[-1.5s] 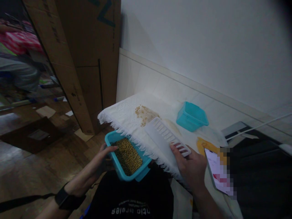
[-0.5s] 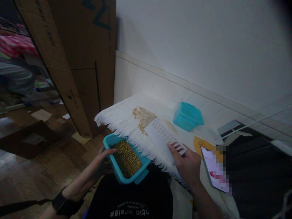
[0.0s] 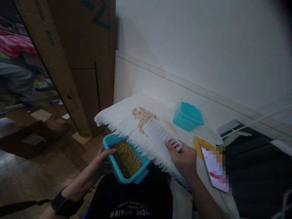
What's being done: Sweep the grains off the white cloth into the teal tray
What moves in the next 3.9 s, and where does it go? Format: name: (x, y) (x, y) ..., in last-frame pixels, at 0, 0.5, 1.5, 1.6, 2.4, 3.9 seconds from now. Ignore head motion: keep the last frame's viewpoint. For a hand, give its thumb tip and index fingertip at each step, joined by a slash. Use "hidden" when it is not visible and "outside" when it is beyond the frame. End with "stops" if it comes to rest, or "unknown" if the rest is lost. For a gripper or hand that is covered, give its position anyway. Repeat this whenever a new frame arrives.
white slotted plastic scraper: (161, 137) (165, 141) (161, 143) (161, 143) (160, 145) (158, 138)
right hand: (167, 142)/(167, 147) (171, 145)/(171, 151) (166, 147)/(166, 152) (167, 148)/(166, 152) (166, 148)/(165, 152) (162, 142)/(164, 150)

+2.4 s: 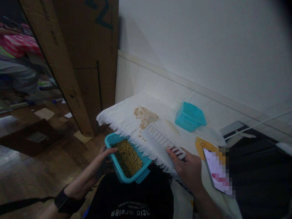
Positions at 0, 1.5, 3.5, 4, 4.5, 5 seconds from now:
teal tray with grains: (128, 158) (128, 158) (124, 154) stops
white slotted plastic scraper: (162, 145) (160, 138) (159, 136) (160, 139) (154, 130) (151, 128)
right hand: (168, 149)/(166, 153) (164, 142)/(165, 151) (163, 139)/(163, 147) (164, 141)/(165, 147) (158, 131)/(159, 138) (155, 132)/(157, 140)

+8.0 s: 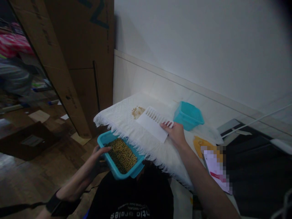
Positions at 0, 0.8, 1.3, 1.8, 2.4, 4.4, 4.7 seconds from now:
teal tray with grains: (121, 155) (127, 163) (124, 165) (123, 163) (122, 161) (135, 168) (134, 166)
white slotted plastic scraper: (154, 123) (163, 112) (156, 114) (157, 113) (146, 117) (153, 123) (152, 124)
loose yellow grains: (138, 113) (138, 113) (138, 113) (138, 113) (140, 119) (141, 122) (141, 123)
left hand: (113, 146)/(108, 144) (119, 151)/(114, 148) (117, 153)/(112, 149) unknown
right hand: (159, 123)/(161, 125) (166, 114)/(165, 117) (158, 115)/(158, 119) (162, 117)/(161, 120) (152, 120)/(151, 122) (160, 127)/(161, 131) (160, 127)/(159, 130)

